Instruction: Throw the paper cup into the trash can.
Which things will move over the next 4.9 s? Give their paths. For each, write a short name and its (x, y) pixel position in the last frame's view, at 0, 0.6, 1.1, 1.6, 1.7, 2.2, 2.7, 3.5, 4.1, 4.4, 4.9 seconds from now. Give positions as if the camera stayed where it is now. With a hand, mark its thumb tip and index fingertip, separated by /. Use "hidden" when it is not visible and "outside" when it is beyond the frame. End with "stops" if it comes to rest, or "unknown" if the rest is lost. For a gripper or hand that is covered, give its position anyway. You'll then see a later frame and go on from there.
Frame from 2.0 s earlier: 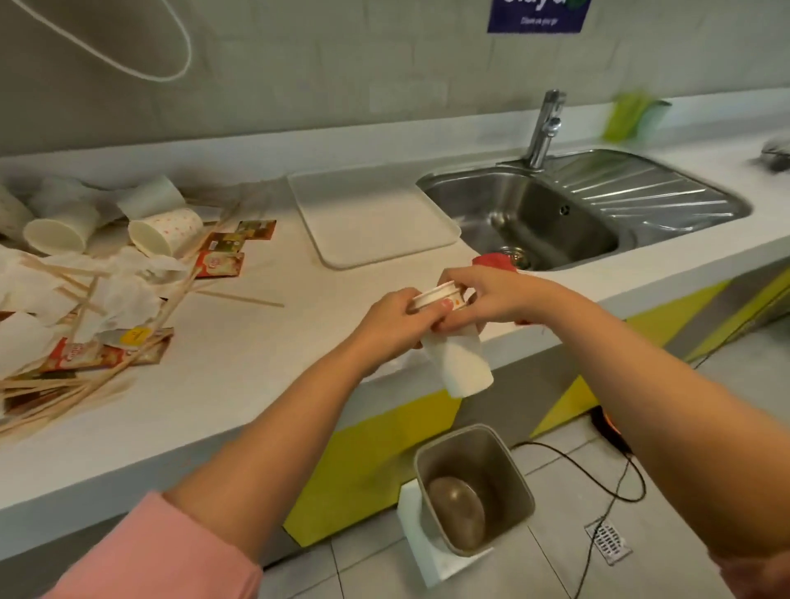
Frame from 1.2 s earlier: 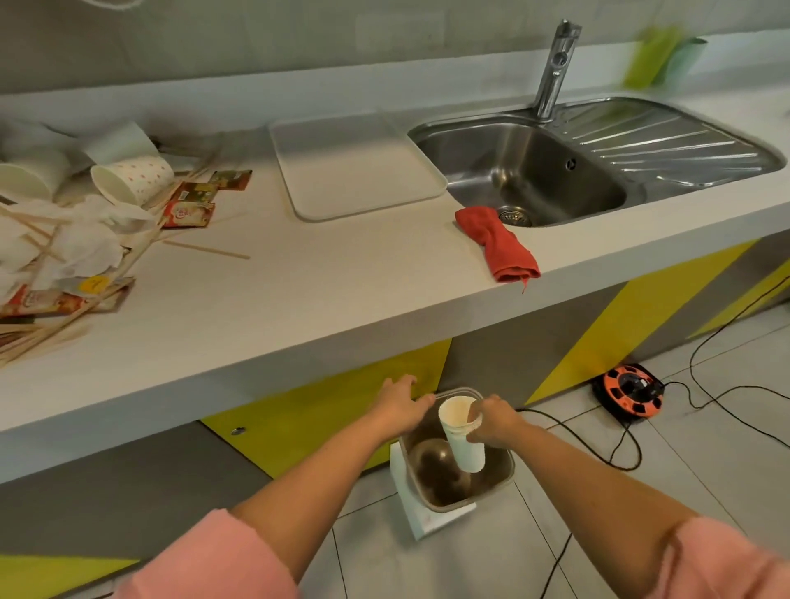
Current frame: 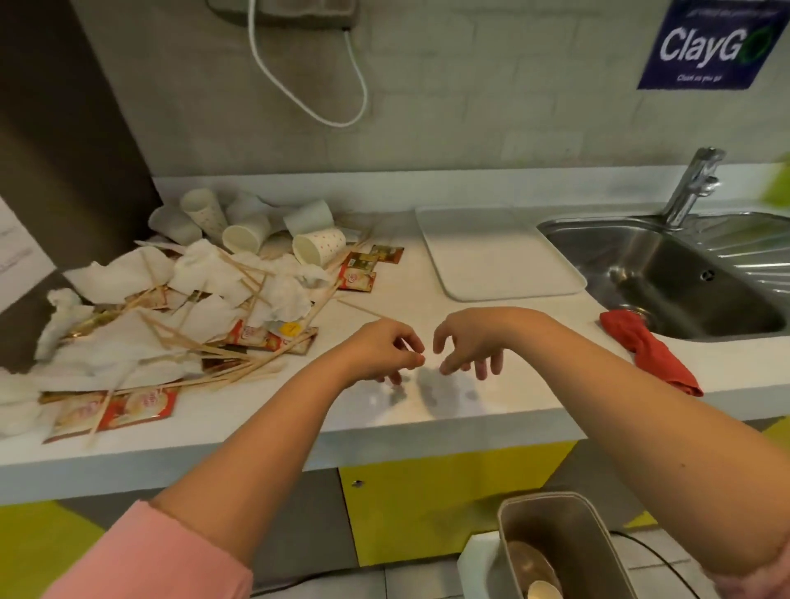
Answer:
polka-dot paper cup: (318, 247) (318, 247) (313, 248) (315, 257) (315, 257) (309, 220) (299, 223) (335, 193) (325, 169) (312, 179) (320, 188)
white paper cup: (246, 235) (246, 235) (249, 230) (254, 232) (255, 233) (263, 212) (289, 206) (334, 173) (335, 153) (316, 170) (323, 178)
plain white paper cup: (309, 219) (309, 219) (309, 219) (309, 219) (309, 219) hidden hidden (319, 225) (322, 216) (313, 214) (329, 237)
left hand: (425, 356)/(425, 351) (259, 277)/(263, 282) (254, 240)/(239, 229) (268, 237)/(231, 213) (266, 239)/(232, 219) (259, 198)/(232, 182) (301, 181)/(289, 184) (313, 234)/(296, 207) (319, 220)/(299, 192) (319, 215)/(293, 191) (316, 200)/(307, 186)
right hand: (441, 370)/(437, 352) (318, 282)/(315, 274) (322, 249)/(307, 217) (328, 263)/(297, 229) (327, 263)/(300, 231) (308, 237)/(307, 202) (298, 236)/(294, 196) (321, 194)/(339, 160) (315, 168)/(339, 156) (305, 172)/(319, 165) (310, 192)/(327, 170)

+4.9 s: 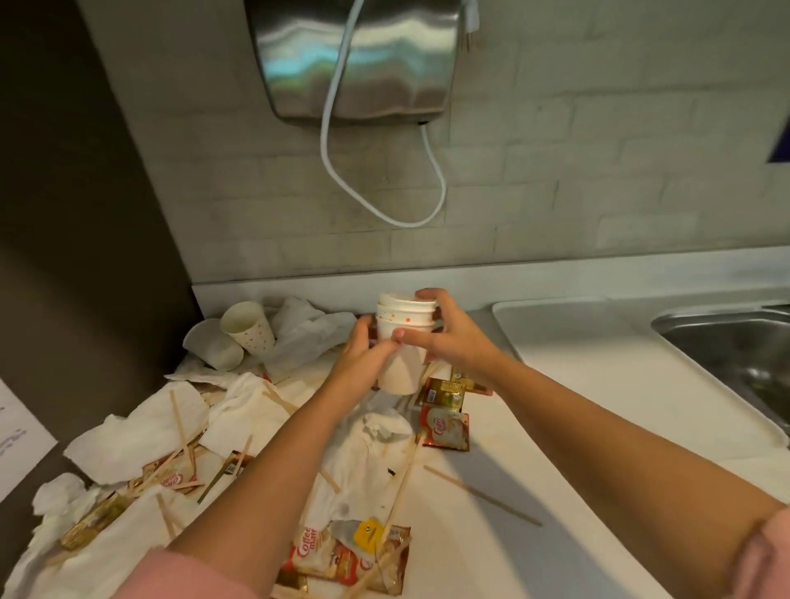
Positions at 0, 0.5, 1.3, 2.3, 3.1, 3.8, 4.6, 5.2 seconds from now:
polka-dot paper cup: (405, 319) (566, 452) outside outside hidden hidden hidden hidden
white paper cup: (406, 303) (565, 432) outside outside hidden hidden hidden hidden
plain white paper cup: (401, 361) (536, 461) outside outside stops
polka-dot paper cup: (248, 327) (248, 327) (248, 327) (248, 327) (248, 327) (248, 327) (251, 326) (275, 326)
left hand: (399, 335)/(384, 311) (525, 424)/(531, 405) outside outside (550, 567)/(554, 571) (288, 397)/(284, 374) (261, 351)/(245, 323) (268, 308)/(262, 309)
right hand: (394, 329)/(412, 293) (545, 455)/(557, 411) outside outside outside/(590, 588) (345, 420)/(347, 406) (347, 376)/(337, 354) (314, 353)/(309, 316)

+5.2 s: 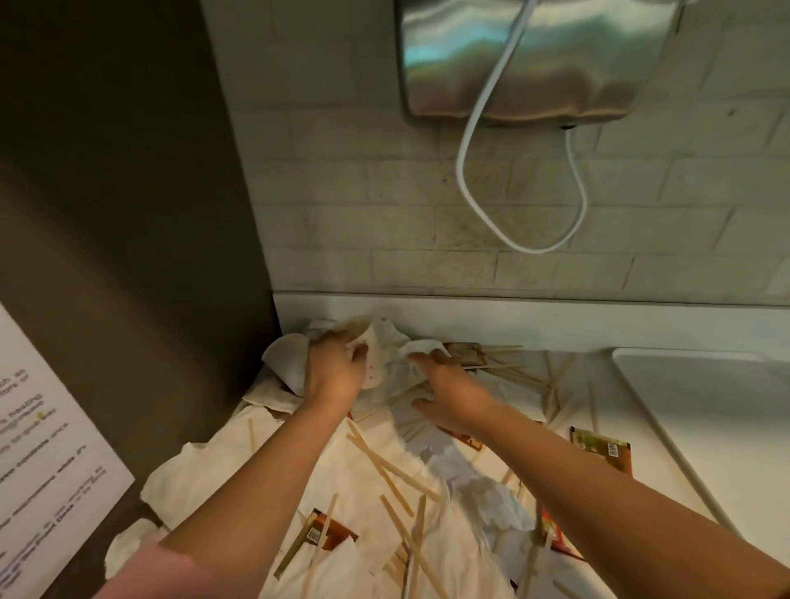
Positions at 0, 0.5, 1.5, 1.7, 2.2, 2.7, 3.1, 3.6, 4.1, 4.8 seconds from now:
polka-dot paper cup: (362, 354) (398, 362) (396, 382) (392, 380) (412, 382) (508, 434) (668, 572) outside hidden outside
white paper cup: (288, 362) (288, 362) (328, 346) (362, 341) (407, 355) (504, 387) (646, 485) outside hidden outside
left hand: (359, 336)/(350, 334) (375, 327)/(377, 333) (313, 321)/(315, 322) (341, 315)/(347, 326) (397, 350)/(408, 353) (484, 386)/(481, 384) (618, 475)/(610, 494) outside unknown
right hand: (410, 398)/(403, 349) (382, 387)/(414, 321) (381, 409)/(400, 338) (381, 409)/(398, 335) (392, 414)/(415, 328) (476, 428)/(504, 362) (607, 523)/(629, 438) outside unknown

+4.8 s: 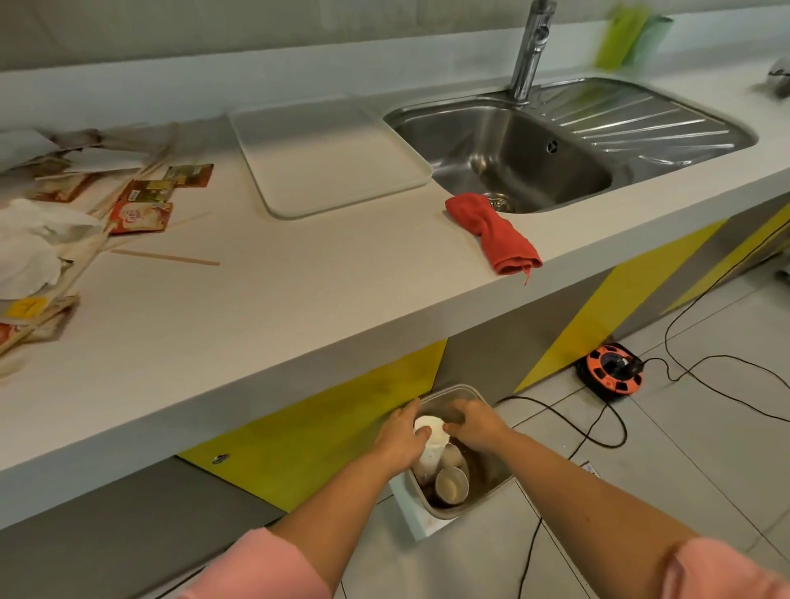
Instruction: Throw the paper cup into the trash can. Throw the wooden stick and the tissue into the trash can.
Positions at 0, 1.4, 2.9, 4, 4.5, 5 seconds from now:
left hand: (429, 424)/(416, 393) (12, 352)/(30, 337) outside outside outside outside
right hand: (442, 425)/(444, 408) (61, 336)/(76, 335) outside (16, 340)/(29, 344) (61, 248)/(46, 263) outside

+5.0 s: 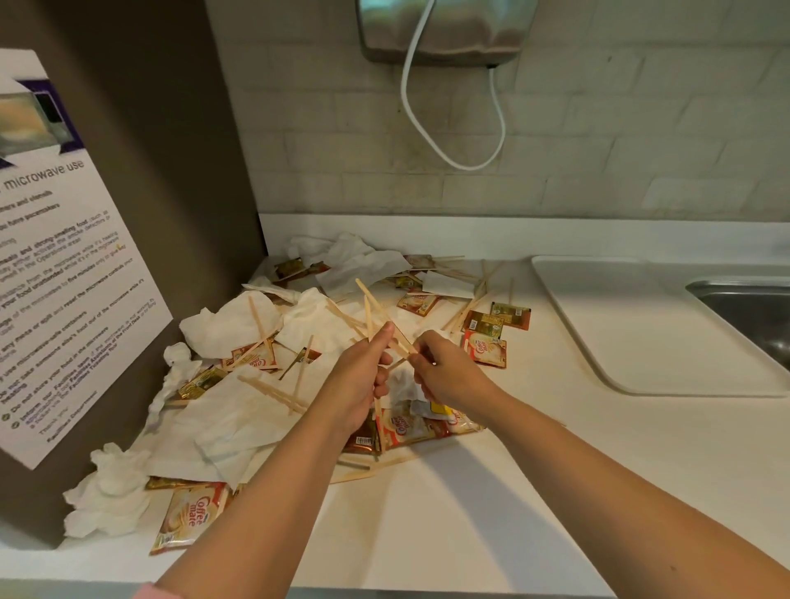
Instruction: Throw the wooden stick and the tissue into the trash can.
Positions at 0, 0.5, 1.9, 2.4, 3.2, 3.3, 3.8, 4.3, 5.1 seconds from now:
bunch of wooden stir sticks: (373, 364) (374, 343) (313, 306) (300, 300) (273, 304) (269, 306) (272, 312) (228, 310) (228, 312)
white tissue: hidden hidden (410, 305) (337, 304) (306, 311) (301, 311) (295, 304) (258, 308) (255, 308)
small crumpled tissue: hidden hidden hidden hidden (427, 332) (414, 315) (299, 290) (259, 309) (256, 310)
few wooden stir sticks: hidden hidden (283, 396) (283, 396) (283, 396) (283, 396) (283, 396) (283, 396) (269, 379)
left hand: (391, 323)/(399, 342) (379, 318)/(392, 330) (321, 297)/(333, 300) (334, 283)/(341, 289) (298, 297)/(293, 278) (290, 299)/(288, 283) (279, 276)/(294, 282) (247, 289)/(240, 283) (244, 288)/(234, 288)
right hand: (410, 350)/(410, 354) (390, 344)/(384, 318) (406, 263)/(403, 250) (326, 280)/(328, 281) (427, 336)/(428, 322) (417, 318)/(413, 307) (289, 299)/(282, 278) (303, 360)/(286, 365) (280, 378)/(298, 378)

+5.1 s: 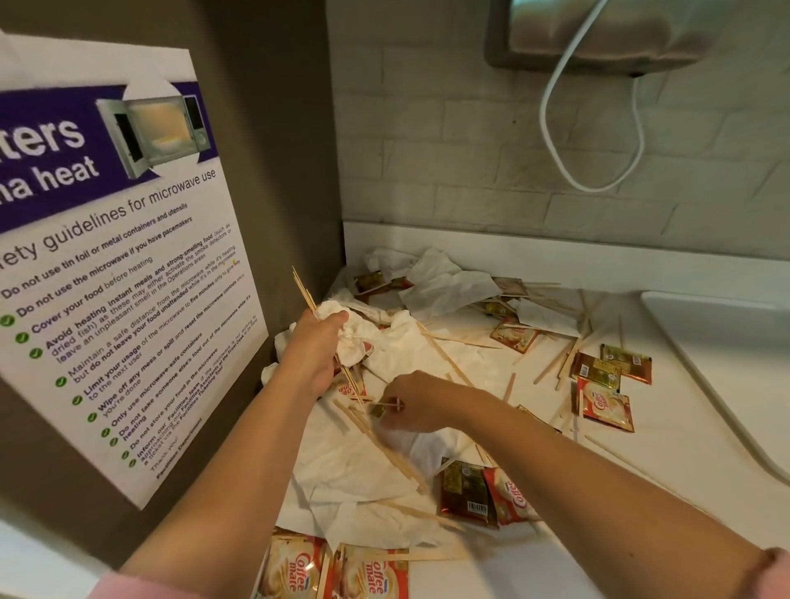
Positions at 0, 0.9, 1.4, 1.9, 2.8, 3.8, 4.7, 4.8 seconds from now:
bunch of wooden stir sticks: (328, 336) (386, 338) (566, 404) outside outside hidden hidden hidden
white tissue: (351, 331) (423, 343) (621, 399) outside outside outside outside outside
small crumpled tissue: (358, 337) (426, 347) (584, 386) outside outside hidden hidden hidden
few wooden stir sticks: (380, 426) (473, 353) (664, 420) outside outside hidden hidden hidden
left hand: (346, 311)/(331, 307) (407, 324)/(403, 315) (589, 367)/(602, 371) outside outside outside outside outside
right hand: (378, 416)/(394, 415) (453, 318)/(441, 329) (603, 369)/(581, 359) outside outside outside outside outside

